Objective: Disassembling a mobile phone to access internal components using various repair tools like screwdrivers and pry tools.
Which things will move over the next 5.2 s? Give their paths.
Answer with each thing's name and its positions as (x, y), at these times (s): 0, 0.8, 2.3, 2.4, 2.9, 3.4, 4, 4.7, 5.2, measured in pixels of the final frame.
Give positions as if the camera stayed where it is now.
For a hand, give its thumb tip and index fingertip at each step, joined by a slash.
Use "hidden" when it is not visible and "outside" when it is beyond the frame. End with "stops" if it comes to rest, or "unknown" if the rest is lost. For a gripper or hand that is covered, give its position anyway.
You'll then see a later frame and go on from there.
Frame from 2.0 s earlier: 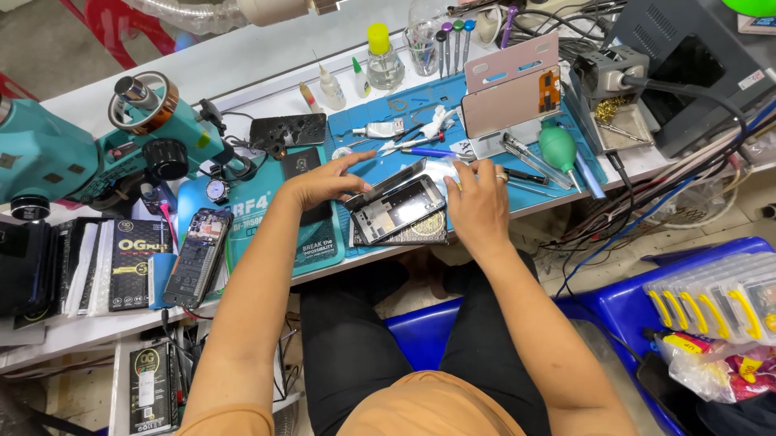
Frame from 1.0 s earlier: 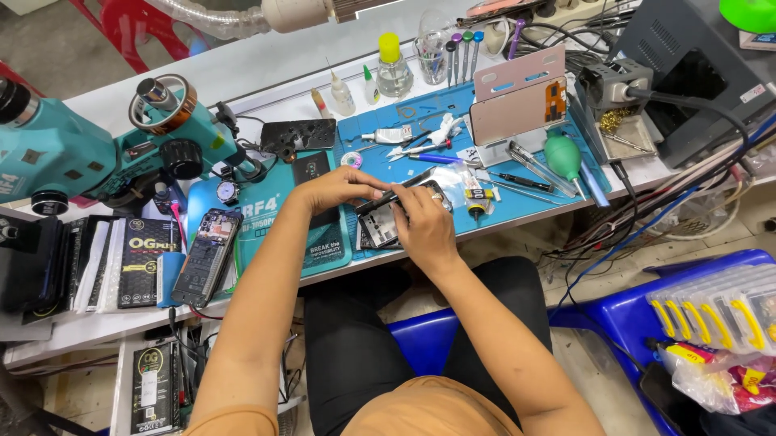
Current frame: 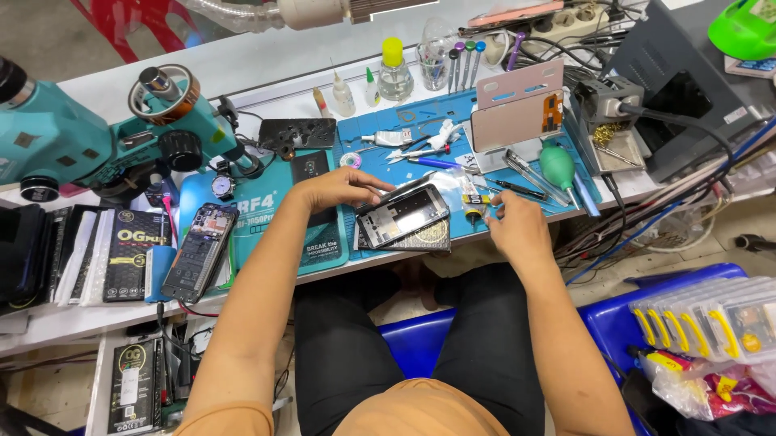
opened phone with lifted screen: (403, 212) (403, 217) (398, 218) (396, 217) stops
metal tweezers: (533, 177) (517, 164) hidden hidden hidden hidden (416, 193) (449, 239) (475, 200)
right hand: (492, 223)/(495, 206) (539, 183)/(535, 189) (431, 195)/(418, 200) (419, 196)/(414, 202) (397, 189)/(401, 198) (392, 191)/(396, 197) (423, 195)/(414, 190) (456, 212)/(438, 189) (452, 194)/(439, 184)

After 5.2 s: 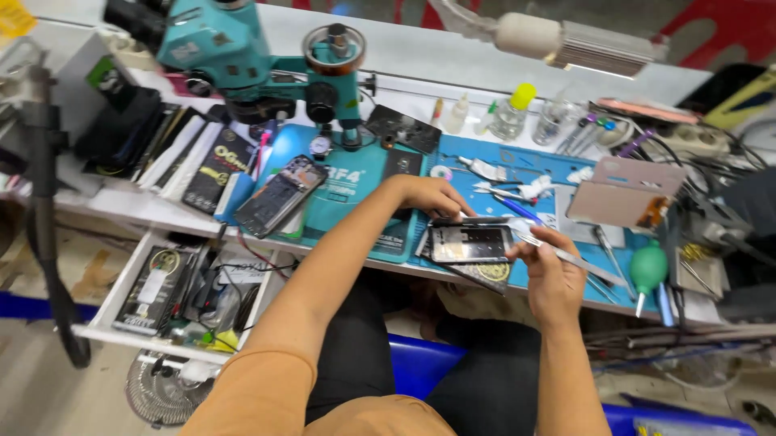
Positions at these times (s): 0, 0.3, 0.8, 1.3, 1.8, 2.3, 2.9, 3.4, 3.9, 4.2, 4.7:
metal tweezers: (575, 260) (535, 244) (499, 215) (496, 213) (490, 214) hidden hidden hidden hidden hidden hidden
right hand: (546, 245)/(536, 230) (505, 234)/(502, 229) (485, 222)/(478, 220) (486, 220)/(478, 220) (485, 219)/(481, 222) (486, 220)/(481, 224) (480, 220)/(470, 222) (479, 221)/(470, 221) (481, 223)/(471, 223) (480, 226)/(472, 223) (487, 232)/(472, 223)

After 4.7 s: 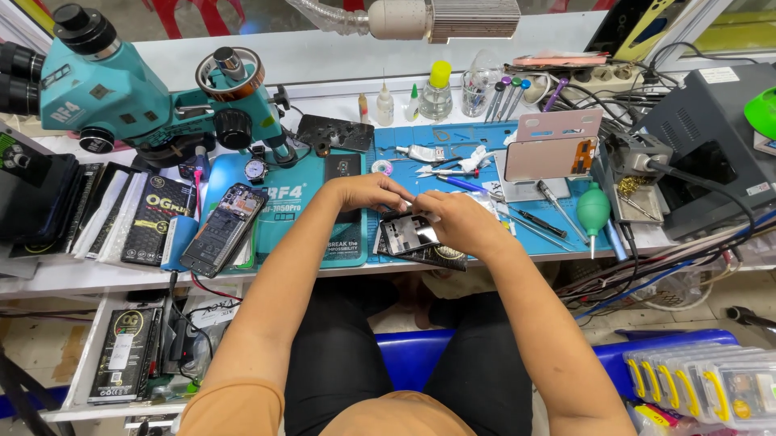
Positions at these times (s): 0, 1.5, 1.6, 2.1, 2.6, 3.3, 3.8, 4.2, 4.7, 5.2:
left hand: (404, 209)/(415, 200) (403, 208)/(417, 200) (403, 208)/(417, 200) (403, 208)/(418, 199) (403, 211)/(421, 198) (403, 210)/(421, 198) (403, 213)/(423, 199) (408, 219)/(432, 204) (409, 235)/(432, 211) (402, 223)/(425, 209)
right hand: (432, 215)/(415, 210) (441, 244)/(432, 241) (439, 246)/(432, 243) (435, 248)/(428, 247) (431, 246)/(423, 243) (429, 249)/(422, 248) (441, 240)/(433, 238) (433, 235)/(423, 235) stops

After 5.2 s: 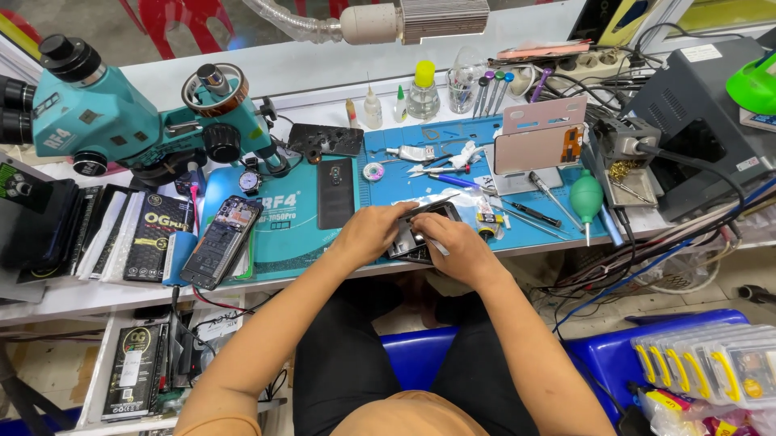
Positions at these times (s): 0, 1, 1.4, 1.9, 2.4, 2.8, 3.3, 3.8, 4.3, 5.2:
metal tweezers: (436, 245) (468, 248) (500, 241) (512, 237) (554, 235) (530, 216) (503, 197) (527, 200) stops
right hand: (425, 235)/(414, 232) (454, 239)/(445, 239) (478, 231)/(471, 232) (493, 225)/(489, 228) (538, 218)/(534, 222) (551, 211)/(541, 207) (486, 212)/(489, 179) (449, 208)/(436, 176) (453, 182)/(455, 188) (572, 204)/(590, 189)

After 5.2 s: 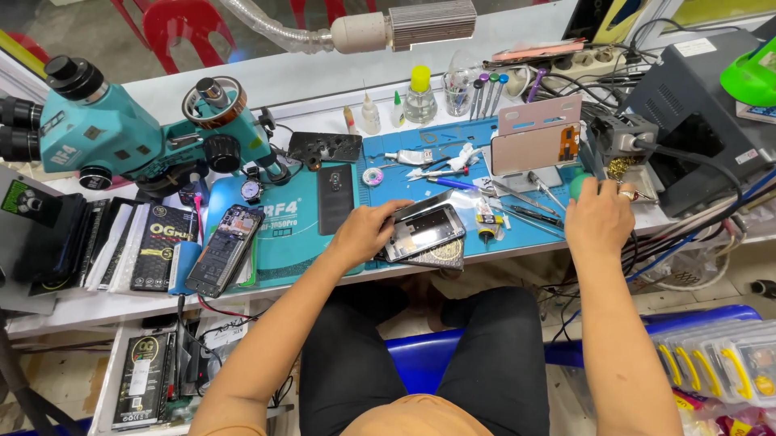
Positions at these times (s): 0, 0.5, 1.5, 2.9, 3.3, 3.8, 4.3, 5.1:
opened phone with lifted screen: (423, 229) (424, 229) (424, 230) (428, 227) (428, 229) (432, 232) (433, 234) (428, 176)
green rubber air blower: (582, 188) (641, 183) (514, 217) (594, 200) stops
left hand: (389, 222)/(412, 203) (391, 223)/(407, 204) (389, 227)/(400, 216) (391, 222)/(402, 213) (390, 224)/(402, 215) (397, 227)/(406, 219) (401, 234)/(408, 222) (387, 191)/(391, 177)
right hand: (574, 201)/(591, 186) (635, 206)/(678, 187) (572, 194)/(523, 209) unknown

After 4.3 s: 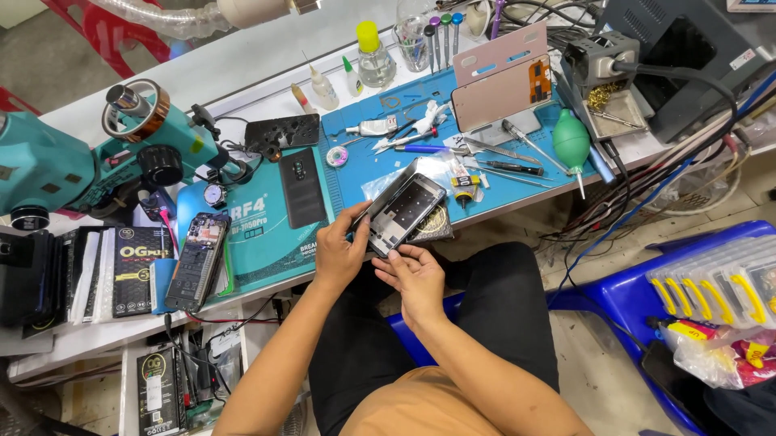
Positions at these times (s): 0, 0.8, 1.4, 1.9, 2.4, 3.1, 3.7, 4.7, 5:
opened phone with lifted screen: (401, 210) (379, 150) (374, 145) (367, 149) (357, 148) (334, 125) (348, 118) (402, 215) (404, 214)
left hand: (364, 217)/(370, 203) (336, 176)/(337, 159) (329, 174)/(329, 158) (328, 186)/(326, 172) (319, 185)/(315, 173) (311, 169)/(300, 155) (319, 164)/(308, 149) (367, 224)/(372, 215) (375, 228)/(378, 221)
right hand: (392, 252)/(398, 248) (370, 208)/(388, 184) (361, 207)/(379, 181) (351, 209)/(371, 183) (345, 209)/(363, 182) (341, 197)/(356, 166) (350, 197)/(368, 163) (374, 251)/(393, 239) (379, 263)/(399, 241)

